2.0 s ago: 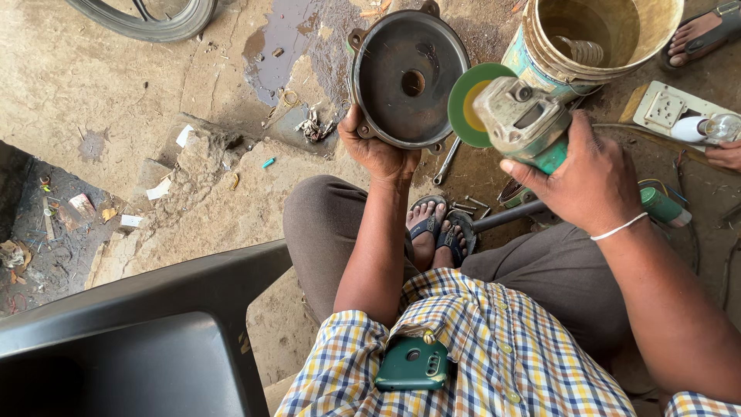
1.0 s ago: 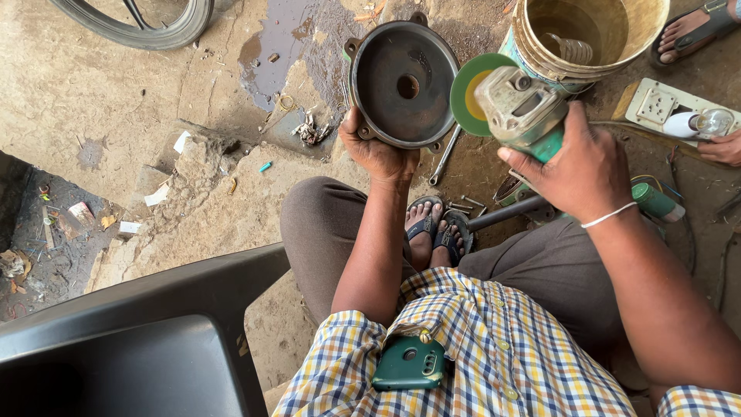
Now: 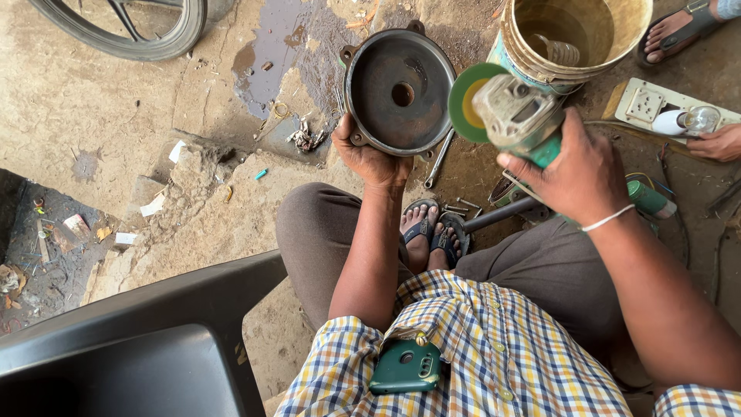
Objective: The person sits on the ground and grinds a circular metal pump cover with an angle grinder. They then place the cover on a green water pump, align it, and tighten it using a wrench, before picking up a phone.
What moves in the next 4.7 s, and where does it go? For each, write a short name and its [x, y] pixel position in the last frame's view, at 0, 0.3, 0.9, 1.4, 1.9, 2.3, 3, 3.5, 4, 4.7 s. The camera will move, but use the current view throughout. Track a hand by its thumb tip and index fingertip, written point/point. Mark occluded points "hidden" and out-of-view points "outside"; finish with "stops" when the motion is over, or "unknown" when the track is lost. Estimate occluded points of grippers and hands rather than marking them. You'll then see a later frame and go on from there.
round metal pump cover: [401, 93] [417, 98] [441, 108] [431, 135] [423, 68] [410, 93] [404, 92] [430, 142] [438, 150] [441, 112]
green angle grinder: [533, 132] [553, 97] [498, 53] [471, 109] [493, 144] [519, 146] [502, 155] [483, 125] [479, 133] [518, 71]
left hand: [342, 120]/[364, 96] [351, 119]/[378, 95] [374, 107]/[411, 87] [383, 108]/[415, 91] [370, 105]/[398, 86] [356, 104]/[377, 86] [366, 109]/[374, 94] [380, 105]/[412, 86] [386, 109]/[419, 93] [383, 102]/[408, 87]
right hand: [501, 163]/[557, 123] [515, 122]/[571, 83] [469, 89]/[528, 40] [448, 145]/[496, 82] [472, 178]/[519, 127] [495, 177]/[548, 138] [475, 182]/[516, 141] [451, 159]/[502, 102] [455, 170]/[503, 109] [485, 102]/[545, 62]

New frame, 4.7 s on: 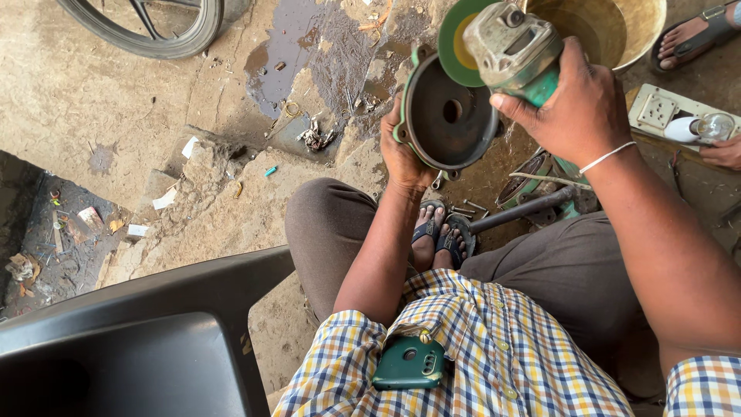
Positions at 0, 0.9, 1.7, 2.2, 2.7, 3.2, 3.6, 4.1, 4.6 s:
round metal pump cover: [450, 111] [417, 86] [400, 87] [418, 97] stops
green angle grinder: [528, 72] [537, 141] [558, 181] [666, 163] [540, 154] [520, 158] [511, 167] [524, 151] [518, 160]
left hand: [394, 101]/[418, 86] [360, 102]/[384, 77] [339, 110]/[364, 84] [340, 112]/[385, 81] [361, 113]/[377, 105] [372, 120]/[374, 86] stops
right hand: [495, 102]/[555, 63] [507, 163]/[553, 122] [580, 185]/[539, 165] [715, 162]/[656, 149] [503, 172]/[551, 138] [489, 183]/[535, 143] [483, 185]/[522, 140] [488, 174]/[532, 139] [487, 179]/[530, 137]

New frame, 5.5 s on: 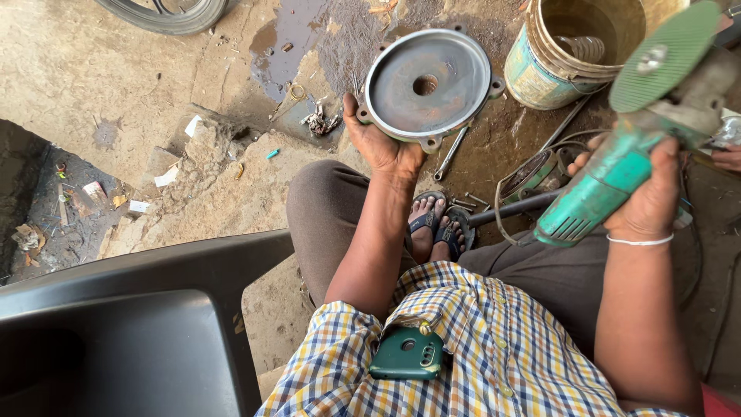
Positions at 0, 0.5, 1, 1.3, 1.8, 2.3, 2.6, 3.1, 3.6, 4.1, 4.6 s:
round metal pump cover: [426, 85] [421, 98] [419, 100] [419, 99] [408, 93] [408, 93] [409, 94] [411, 95] stops
green angle grinder: [634, 151] [647, 161] [628, 162] [618, 167] [533, 140] [516, 144] [513, 144] [516, 144] [515, 152] [524, 143] [510, 157]
left hand: [344, 98]/[392, 66] [348, 109]/[389, 75] [348, 110]/[388, 78] [348, 108]/[387, 79] [355, 102]/[376, 100] [368, 109]/[373, 87] [365, 107]/[372, 88] [366, 107]/[375, 89] [366, 107]/[377, 90] [371, 107]/[384, 96] [381, 117]/[382, 87]
right hand: [674, 152]/[618, 137] [683, 167]/[631, 155] [660, 168]/[613, 159] [652, 157]/[599, 161] [505, 157]/[531, 126] [485, 164]/[514, 134] [482, 164]/[510, 130] [486, 161]/[518, 143] [489, 163]/[516, 136] [495, 157]/[525, 133] [484, 173]/[508, 142]

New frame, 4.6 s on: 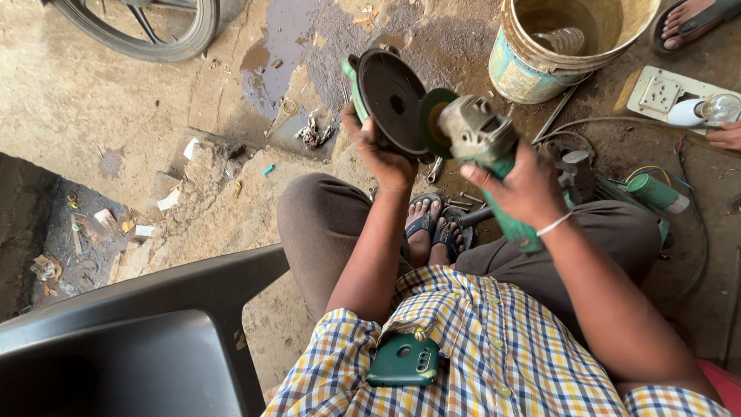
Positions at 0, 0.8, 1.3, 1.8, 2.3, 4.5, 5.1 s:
round metal pump cover: [394, 103] [413, 109] [418, 111] [409, 119] [400, 130] [412, 144] [406, 148]
green angle grinder: [491, 155] [544, 102] [676, 151] [689, 160] [688, 166] [687, 154] outside
left hand: [361, 127]/[360, 98] [342, 114]/[373, 89] [342, 119]/[391, 89] [343, 126]/[383, 98] [342, 133]/[379, 109] [359, 135]/[381, 122] [356, 135]/[379, 123]
right hand: [466, 174]/[490, 141] [526, 100]/[539, 88] [698, 135]/[672, 124] outside/[732, 130] outside/[728, 135] [740, 144]/[732, 116] outside

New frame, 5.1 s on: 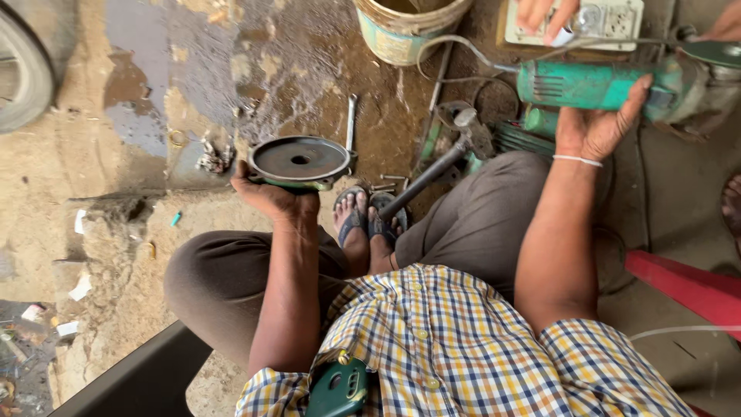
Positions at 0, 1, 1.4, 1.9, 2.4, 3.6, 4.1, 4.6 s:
round metal pump cover: [300, 161] [314, 157] [301, 163] [307, 164] [314, 162] [380, 145] [386, 144] [344, 142]
green angle grinder: [619, 88] [555, 83] [630, 94] [665, 88] [664, 74] hidden hidden hidden
left hand: [239, 167]/[261, 144] [253, 164]/[272, 148] [243, 166]/[267, 143] [248, 162]/[270, 141] [255, 165]/[276, 145] [309, 141]/[354, 128] [322, 141]/[370, 124] [270, 155]/[323, 124]
right hand: [656, 77]/[635, 45] [584, 56]/[569, 28] [644, 82]/[626, 56] [684, 77]/[673, 58] [708, 65]/[687, 34] [478, 96]/[411, 92] [466, 96]/[396, 104] outside

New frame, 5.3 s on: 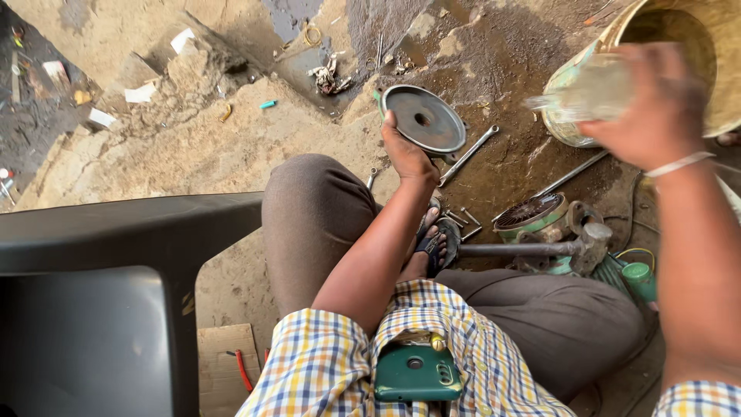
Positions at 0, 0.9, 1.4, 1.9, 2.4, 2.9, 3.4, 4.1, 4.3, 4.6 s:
round metal pump cover: [423, 119] [421, 113] [424, 106] [488, 134] [508, 165] [534, 169] [522, 190] [513, 189] [510, 200] [515, 200]
cut clear plastic bottle: [593, 89] [555, 24] [666, 73] [647, 95] hidden hidden hidden hidden hidden hidden
left hand: [385, 115]/[403, 100] [382, 104]/[403, 93] [422, 109]/[407, 82] [503, 169]/[458, 91] [468, 137]/[501, 139] [477, 133]/[517, 137] [511, 167]/[523, 182] [519, 175]/[524, 183] [516, 187]/[514, 186] [518, 187]/[515, 185]
right hand: [584, 124]/[615, 62] [538, 67]/outside [715, 32]/outside [636, 160]/[599, 135] [596, 149]/[524, 140] [637, 145]/[566, 121] [589, 153]/[576, 174] [535, 166]/[535, 170] [536, 171]/[537, 173] [539, 175]/[546, 173]

